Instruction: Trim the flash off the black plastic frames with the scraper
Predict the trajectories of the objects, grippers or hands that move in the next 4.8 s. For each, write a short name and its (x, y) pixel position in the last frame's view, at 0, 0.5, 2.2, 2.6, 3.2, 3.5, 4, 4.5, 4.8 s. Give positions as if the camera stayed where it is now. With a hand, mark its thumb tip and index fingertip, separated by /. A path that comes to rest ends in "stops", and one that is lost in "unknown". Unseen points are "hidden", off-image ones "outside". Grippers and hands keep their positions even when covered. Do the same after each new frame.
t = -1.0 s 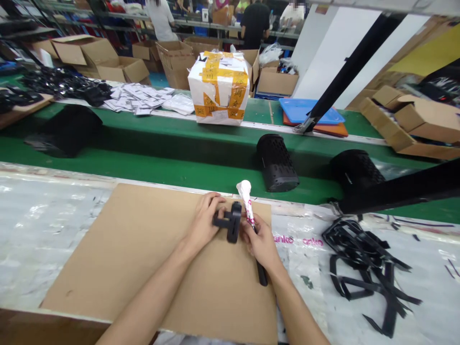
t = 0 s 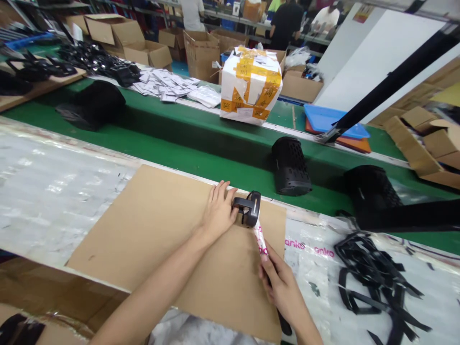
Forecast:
black plastic frame with handle: (248, 209) (250, 208) (228, 201) (236, 222) (245, 223) (242, 226) (248, 234) stops
black-handled tool wrapped in white and pink tape: (269, 270) (262, 273) (293, 255) stops
right hand: (260, 251)/(255, 240) (266, 252)/(259, 256) (246, 213)/(238, 207) (248, 215)/(243, 207) (252, 217)/(249, 205) (248, 214)/(246, 206) (250, 214)/(247, 207) (249, 213)/(246, 210) (250, 213)/(246, 211)

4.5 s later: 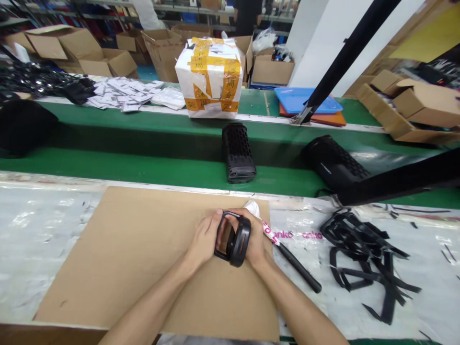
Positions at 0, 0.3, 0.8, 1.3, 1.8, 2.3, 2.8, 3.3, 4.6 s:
black plastic frame with handle: (234, 239) (234, 238) (243, 216) (232, 201) (227, 198) (228, 201) (228, 203) (233, 197) (219, 219)
left hand: (220, 209)/(225, 227) (221, 209)/(223, 229) (224, 210)/(223, 203) (217, 207)/(217, 206) (211, 204)/(218, 204) (212, 203)/(219, 203) (218, 205)/(222, 197) (227, 212)/(229, 208) (198, 210)/(204, 218)
right hand: (229, 216)/(225, 212) (229, 216)/(226, 213) (235, 209)/(233, 202) (239, 206)/(226, 204) (237, 206)/(228, 216) (233, 208)/(228, 214) (230, 209)/(229, 208) (228, 211)/(233, 209) (221, 224)/(220, 223)

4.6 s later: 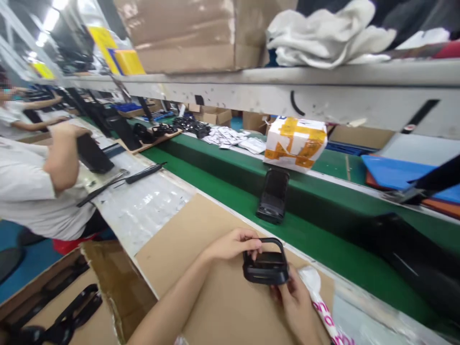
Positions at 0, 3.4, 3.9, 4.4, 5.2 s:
black plastic frame with handle: (266, 264) (151, 191) stops
bunch of black plastic frames: hidden outside outside outside (135, 269)
left hand: (262, 243)/(261, 254) outside outside outside (131, 258)/(138, 248)

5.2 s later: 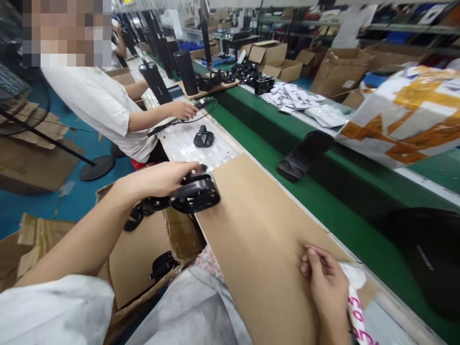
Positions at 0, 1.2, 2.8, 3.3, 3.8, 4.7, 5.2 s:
bunch of black plastic frames: (183, 196) (237, 191) stops
bunch of black plastic frames: hidden hidden (136, 223) (142, 220) (148, 223) (123, 212) (194, 171)
left hand: (190, 185)/(195, 180) (222, 194)/(232, 166) (128, 239)/(120, 228) (138, 225)/(133, 203) (150, 220)/(145, 218) (125, 193)/(121, 194) (197, 159)/(193, 160)

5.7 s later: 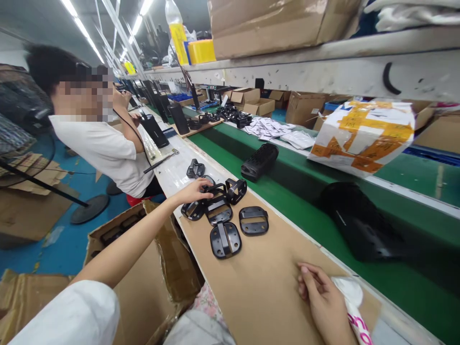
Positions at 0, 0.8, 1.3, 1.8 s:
black plastic frame with handle: (104, 256) (104, 256) (105, 253) (140, 213)

